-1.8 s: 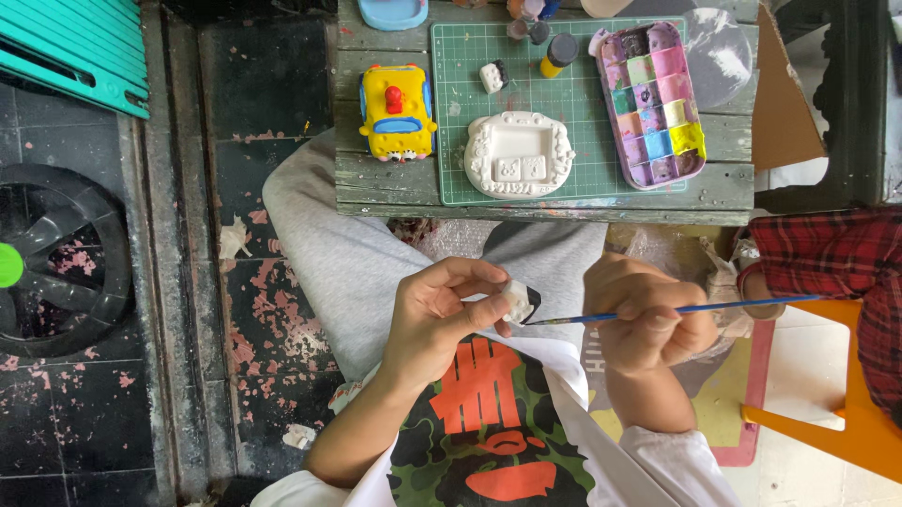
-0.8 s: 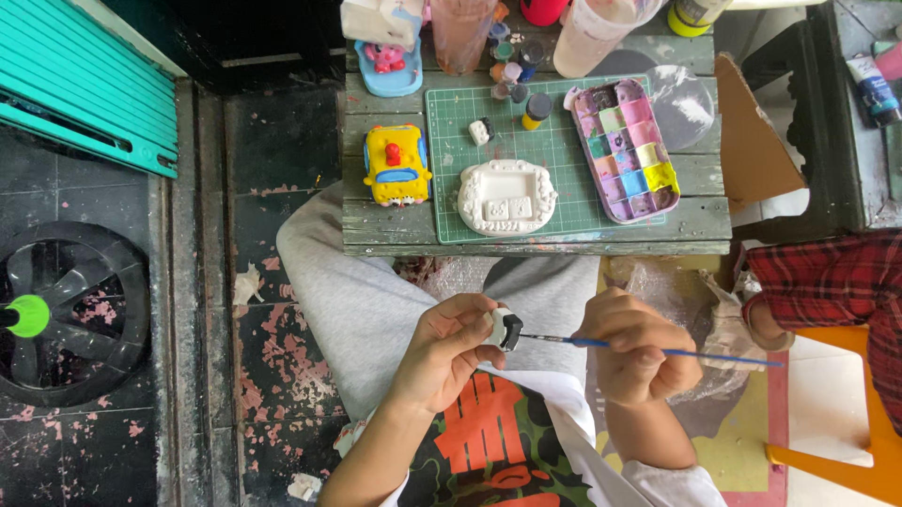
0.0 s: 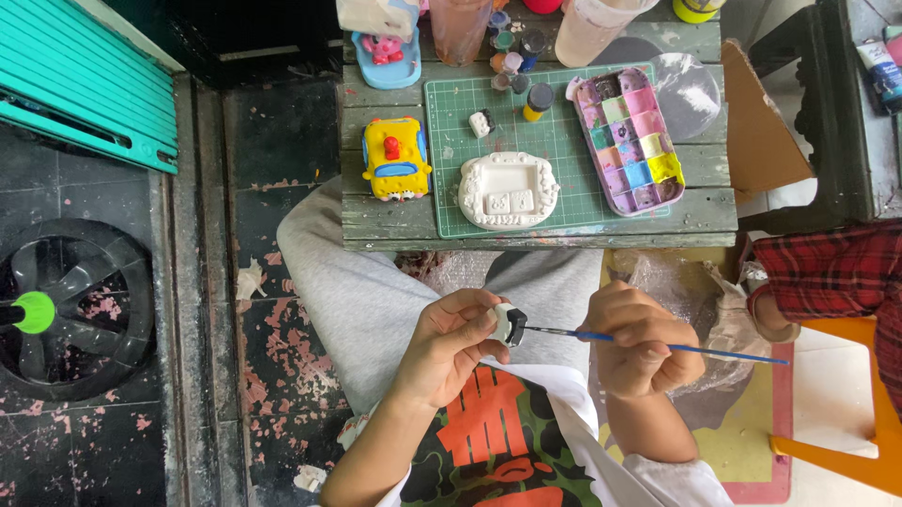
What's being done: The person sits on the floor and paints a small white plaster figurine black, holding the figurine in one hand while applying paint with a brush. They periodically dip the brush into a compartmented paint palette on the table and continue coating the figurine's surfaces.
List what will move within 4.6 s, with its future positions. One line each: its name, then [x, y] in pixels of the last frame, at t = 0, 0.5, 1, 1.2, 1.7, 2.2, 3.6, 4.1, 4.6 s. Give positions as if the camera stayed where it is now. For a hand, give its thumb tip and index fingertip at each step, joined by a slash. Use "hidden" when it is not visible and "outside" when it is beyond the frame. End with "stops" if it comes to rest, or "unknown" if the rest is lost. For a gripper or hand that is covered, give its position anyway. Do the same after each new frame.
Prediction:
small white and black plaster figurine: [507, 324] [503, 323] [536, 290] [555, 270] [569, 257] [565, 251] [528, 256] [520, 286] [526, 301]
thin blue paintbrush: [654, 345] [667, 347] [699, 204] [674, 188] [678, 209] [676, 210] [740, 203] [677, 285] [682, 296]
left hand: [485, 317]/[496, 304] [481, 317]/[491, 302] [516, 289]/[520, 275] [538, 273]/[539, 257] [553, 264]/[554, 247] [550, 257]/[549, 242] [507, 254]/[509, 237] [502, 279]/[507, 260] [503, 293]/[510, 272]
right hand: [655, 354]/[630, 333] [676, 355]/[654, 336] [685, 184]/[674, 183] [672, 177]/[661, 176] [672, 188]/[659, 196] [668, 191]/[658, 198] [744, 193]/[719, 193] [695, 296]/[659, 284] [700, 308]/[665, 293]

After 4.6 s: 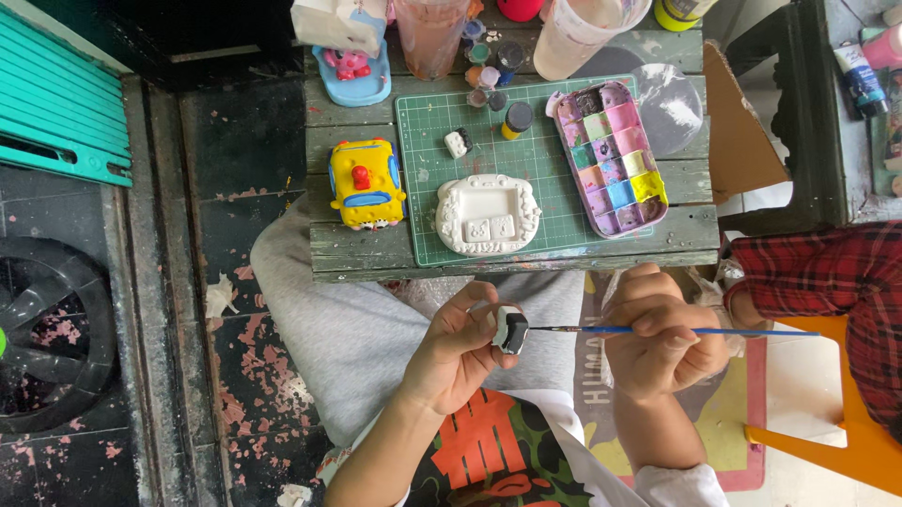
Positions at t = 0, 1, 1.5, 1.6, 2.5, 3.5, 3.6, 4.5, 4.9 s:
small white and black plaster figurine: [510, 330] [506, 350] [502, 353] stops
thin blue paintbrush: [671, 331] [685, 404] [649, 444] [652, 444] [659, 437] [653, 451] [650, 456] [657, 452] [654, 435]
left hand: [486, 324]/[493, 299] [484, 337]/[496, 313] [482, 341]/[492, 317] [480, 342]/[492, 318] [483, 343]/[494, 320] stops
right hand: [690, 346]/[652, 325] [697, 429]/[652, 385] [644, 450]/[618, 422] [652, 454]/[621, 422] [660, 453]/[626, 414] [645, 457]/[614, 425] [648, 465]/[614, 432] [656, 463]/[624, 426] [651, 455]/[625, 417]

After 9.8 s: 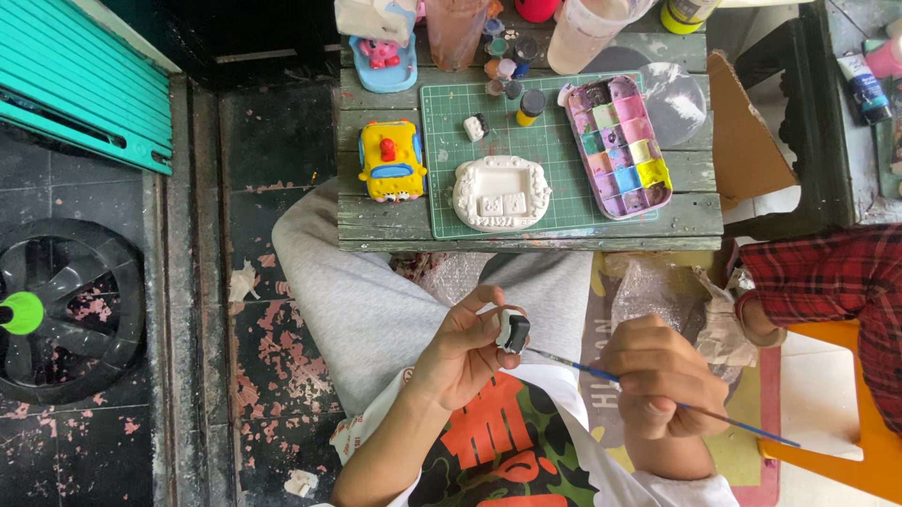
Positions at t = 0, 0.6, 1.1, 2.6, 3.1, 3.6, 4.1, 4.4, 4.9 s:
small white and black plaster figurine: [513, 331] [513, 333] [513, 334] [525, 346] stops
thin blue paintbrush: [661, 397] [653, 399] [660, 395] [648, 312] [616, 296] [633, 296] [655, 301] [656, 291] [660, 294]
left hand: [491, 321]/[499, 301] [494, 323]/[502, 303] [494, 323]/[504, 303] [507, 337]/[515, 316] stops
right hand: [659, 408]/[630, 380] [649, 409]/[618, 383] [658, 411]/[628, 381] [652, 315]/[621, 319] [623, 295]/[598, 308] [633, 296]/[606, 304] [655, 305]/[624, 309] [655, 292]/[625, 298] [661, 302]/[629, 303]

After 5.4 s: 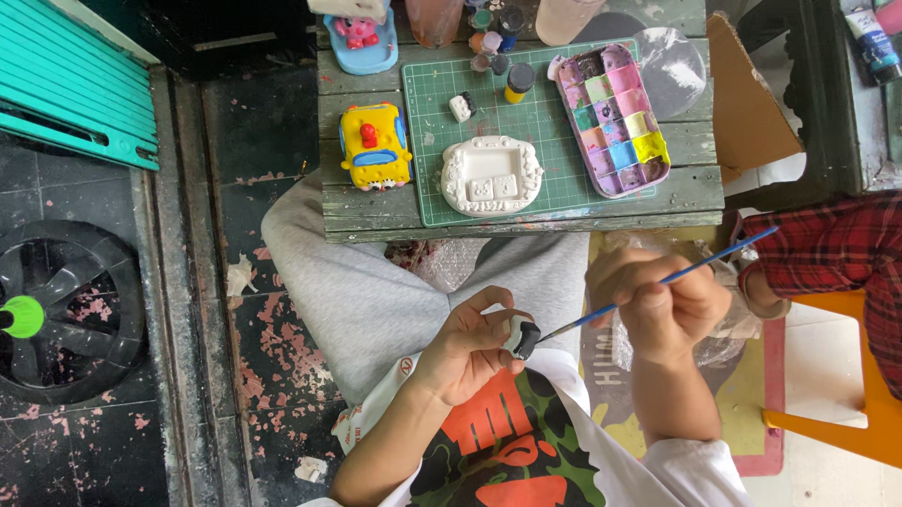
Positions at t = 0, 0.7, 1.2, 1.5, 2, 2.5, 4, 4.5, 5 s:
small white and black plaster figurine: [521, 338] [515, 314] [539, 248] [568, 241] [572, 248] [569, 254] [484, 317] stops
thin blue paintbrush: [655, 284] [715, 227] [693, 155] [686, 140] [683, 141] [695, 136] [652, 358] [669, 355] [679, 389]
left hand: [503, 326]/[509, 303] [498, 311]/[501, 285] [527, 258]/[512, 235] [554, 252]/[542, 230] [559, 260]/[547, 236] [555, 264]/[545, 242] [467, 330]/[446, 289] [472, 327]/[453, 287] [472, 333]/[447, 292]
right hand: [653, 293]/[621, 291] [709, 220]/[681, 227] [689, 141]/[675, 143] [678, 122]/[662, 132] [679, 123]/[660, 135] [695, 122]/[670, 134] [670, 377]/[635, 345] [678, 366]/[637, 340] [677, 400]/[638, 361]

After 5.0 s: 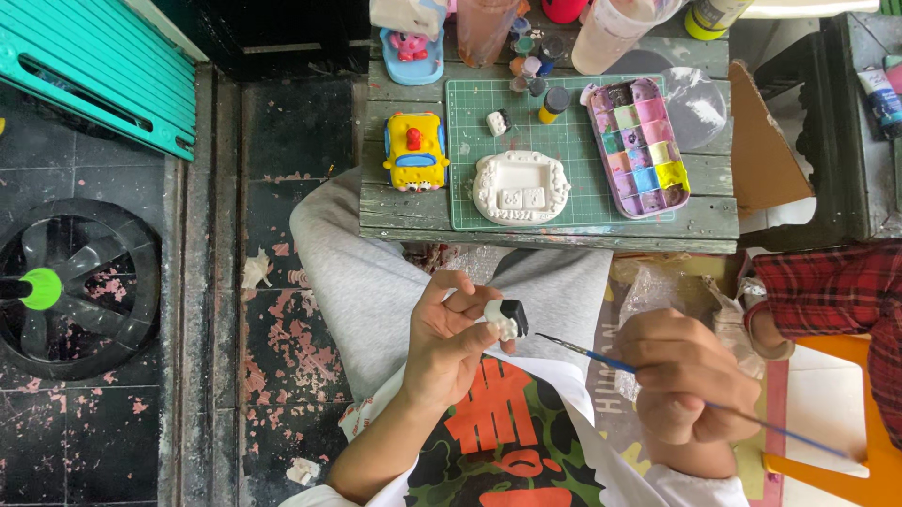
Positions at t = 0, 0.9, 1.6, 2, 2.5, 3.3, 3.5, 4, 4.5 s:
thin blue paintbrush: [693, 396] [675, 408] [669, 411] stops
right hand: [693, 404]/[653, 370] [660, 416]/[625, 387] [650, 415]/[617, 387] [647, 418]/[614, 391] [645, 414]/[617, 388] [651, 412]/[618, 385] [666, 403]/[629, 376] [648, 402]/[623, 391] [656, 398]/[625, 386]

